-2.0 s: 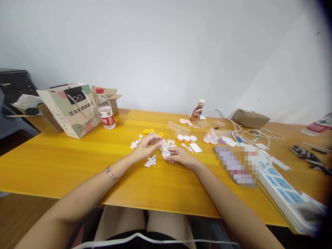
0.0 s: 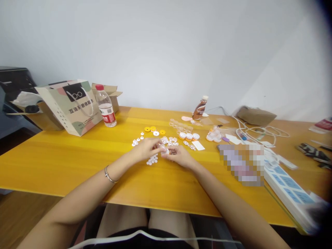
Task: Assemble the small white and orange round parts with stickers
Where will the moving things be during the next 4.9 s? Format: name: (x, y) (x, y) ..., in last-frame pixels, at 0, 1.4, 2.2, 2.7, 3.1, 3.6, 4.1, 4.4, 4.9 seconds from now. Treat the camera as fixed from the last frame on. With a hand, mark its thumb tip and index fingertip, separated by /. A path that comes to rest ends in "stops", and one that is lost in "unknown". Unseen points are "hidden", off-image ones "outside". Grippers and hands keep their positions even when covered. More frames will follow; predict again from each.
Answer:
white round plastic case: (165, 151) (165, 151) (199, 133) (210, 138) (209, 133) hidden hidden hidden hidden
clear round cap: (164, 149) (165, 149) (199, 131) (211, 136) (209, 131) hidden hidden hidden hidden
white disc with center hole: (156, 133) (156, 133) (156, 133) (156, 133) (156, 133) (156, 133) (156, 133) (157, 135) (166, 152)
small white round piece: hidden hidden hidden hidden (141, 135) (148, 139) (164, 158) stops
left hand: (163, 150)/(164, 145) (164, 151)/(162, 147) (164, 147)/(166, 140) (155, 137)/(158, 134) (142, 134)/(142, 134) (148, 138)/(150, 140) (160, 142)/(162, 140) (154, 140)/(156, 139) (162, 153)/(163, 154)
right hand: (163, 155)/(162, 155) (163, 156)/(161, 154) (194, 135)/(198, 131) (209, 140)/(216, 136) (209, 136)/(215, 130) (202, 132)/(206, 128) (193, 133)/(195, 130) (186, 134)/(186, 133) (186, 135)/(185, 135)

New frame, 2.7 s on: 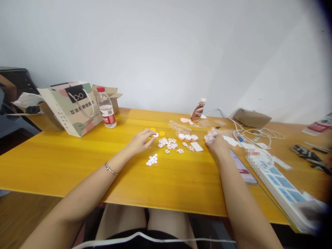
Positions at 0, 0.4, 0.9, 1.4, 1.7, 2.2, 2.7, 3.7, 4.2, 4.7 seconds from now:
white disc with center hole: (156, 135) (156, 135) (156, 135) (156, 135) (156, 136) (165, 153) (165, 158) stops
small white round piece: hidden (140, 136) (148, 140) (164, 158) (164, 158) (164, 158) hidden hidden hidden hidden
left hand: (155, 138)/(157, 136) (141, 135)/(141, 135) (148, 139)/(149, 141) (159, 143)/(162, 141) (154, 142)/(156, 140) (161, 154)/(162, 155) (147, 140)/(148, 142) (148, 145)/(148, 147) (147, 145)/(148, 147) (158, 150)/(157, 150)
right hand: (207, 141)/(214, 137) (207, 137)/(213, 132) (200, 133)/(204, 130) (192, 134)/(193, 131) (185, 136)/(185, 134) (184, 136)/(184, 136) (175, 145)/(175, 146) (166, 161)/(166, 156) stops

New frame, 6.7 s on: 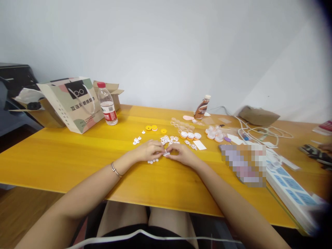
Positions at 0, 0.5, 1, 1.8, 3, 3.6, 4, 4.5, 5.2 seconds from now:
white disc with center hole: (167, 154) (166, 153) (167, 153) (167, 151) (168, 144) stops
left hand: (163, 155)/(166, 154) (163, 155)/(166, 154) (162, 156)/(164, 155) (166, 153)/(166, 153) (163, 146)/(163, 145) (157, 155)/(157, 154) (155, 152)/(156, 153) (163, 147)/(163, 148) (161, 153)/(161, 151)
right hand: (166, 155)/(167, 153) (167, 155)/(165, 155) (166, 155)/(165, 156) (166, 156)/(167, 159) (169, 146)/(170, 142) (168, 147)/(169, 143) (167, 149)/(168, 143) (166, 150)/(167, 144) (167, 148)/(170, 144)

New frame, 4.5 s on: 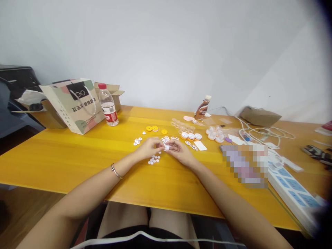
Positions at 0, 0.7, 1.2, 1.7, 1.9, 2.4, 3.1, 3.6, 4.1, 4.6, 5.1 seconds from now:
left hand: (164, 148)/(164, 149) (162, 154)/(161, 152) (160, 153)/(161, 154) (159, 151)/(161, 153) (159, 148)/(162, 150) (165, 145)/(166, 145) (164, 147)/(166, 147) (165, 148)/(163, 146) (166, 143)/(163, 142) (167, 143)/(167, 142) (164, 142)/(166, 142)

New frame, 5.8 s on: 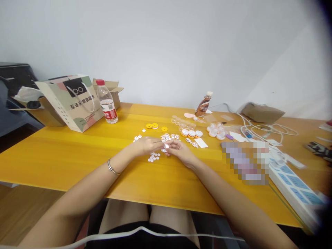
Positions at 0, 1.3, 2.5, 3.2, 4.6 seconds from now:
white disc with center hole: (166, 146) (167, 147) (195, 127) (191, 129) (186, 139)
orange and white round part: (185, 133) (185, 133) (185, 133) (185, 133) (166, 143)
left hand: (162, 148)/(164, 148) (161, 152)/(165, 152) (182, 134)/(184, 132) (181, 133)/(183, 124) (166, 141)/(164, 140)
right hand: (165, 149)/(165, 145) (168, 148)/(168, 141) (191, 129)/(199, 125) (188, 130)/(194, 126) (166, 147)/(167, 140)

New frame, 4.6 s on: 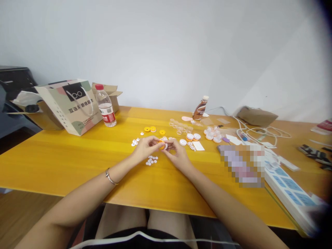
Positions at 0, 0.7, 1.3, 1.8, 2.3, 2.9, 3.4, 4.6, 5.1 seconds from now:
orange and white round part: (163, 146) (162, 146) (161, 146) (161, 148) (162, 150) (164, 155) (165, 160) stops
left hand: (164, 144)/(161, 144) (162, 148)/(161, 146) (163, 150)/(161, 147) (163, 153)/(163, 147) (164, 154)/(164, 148) (165, 162)/(166, 153) (165, 165)/(165, 159) (159, 142)/(157, 143) (160, 144)/(158, 139)
right hand: (163, 150)/(164, 144) (163, 151)/(163, 145) (163, 151)/(163, 147) (164, 148)/(166, 145) (165, 149)/(165, 146) (166, 161)/(165, 154) (179, 141)/(181, 143) (171, 143)/(173, 142) (167, 146)/(168, 143)

